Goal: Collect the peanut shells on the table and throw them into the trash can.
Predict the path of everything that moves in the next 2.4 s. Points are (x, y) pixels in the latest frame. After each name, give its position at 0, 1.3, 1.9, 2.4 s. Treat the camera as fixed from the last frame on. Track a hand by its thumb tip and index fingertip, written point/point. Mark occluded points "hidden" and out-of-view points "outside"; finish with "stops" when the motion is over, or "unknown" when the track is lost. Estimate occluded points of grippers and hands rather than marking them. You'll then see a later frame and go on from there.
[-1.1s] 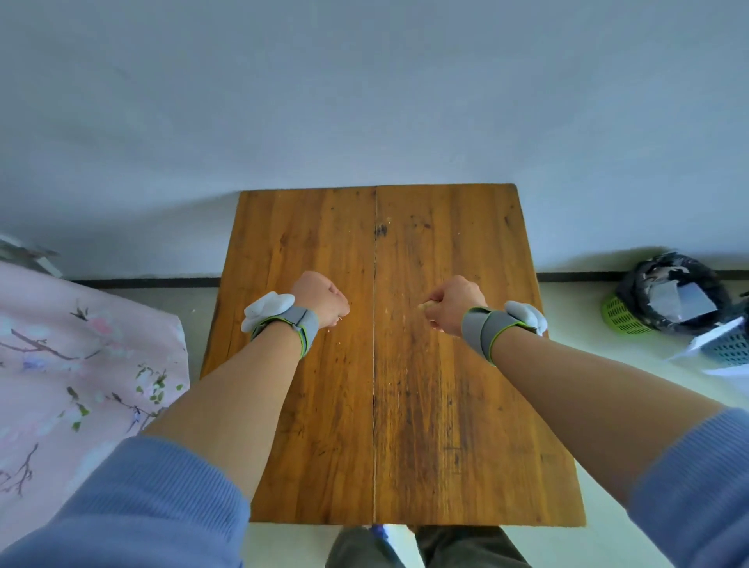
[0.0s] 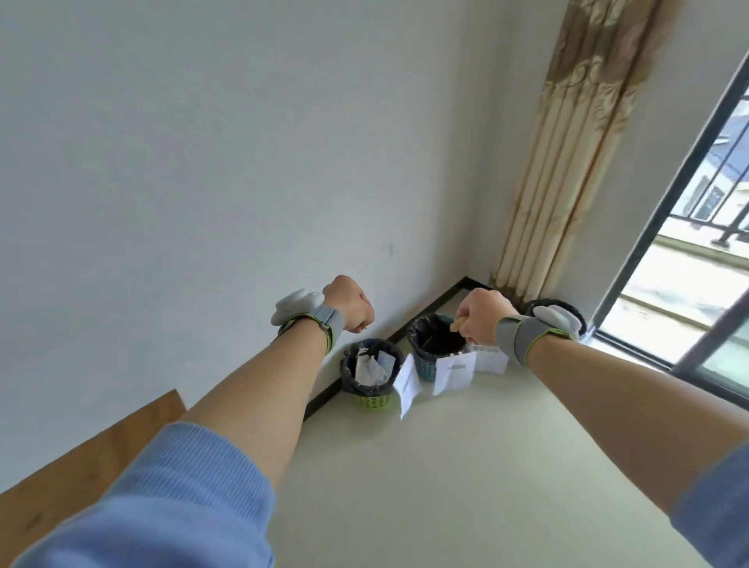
bunch of peanut shells: (456, 326) (645, 236) (616, 271) (564, 325)
left hand: (361, 321)/(369, 321) (584, 219)/(588, 218) (575, 265)/(582, 262) (547, 316)/(547, 318)
right hand: (463, 327)/(459, 329) (647, 232)/(649, 235) (617, 269)/(619, 273) (566, 324)/(564, 325)

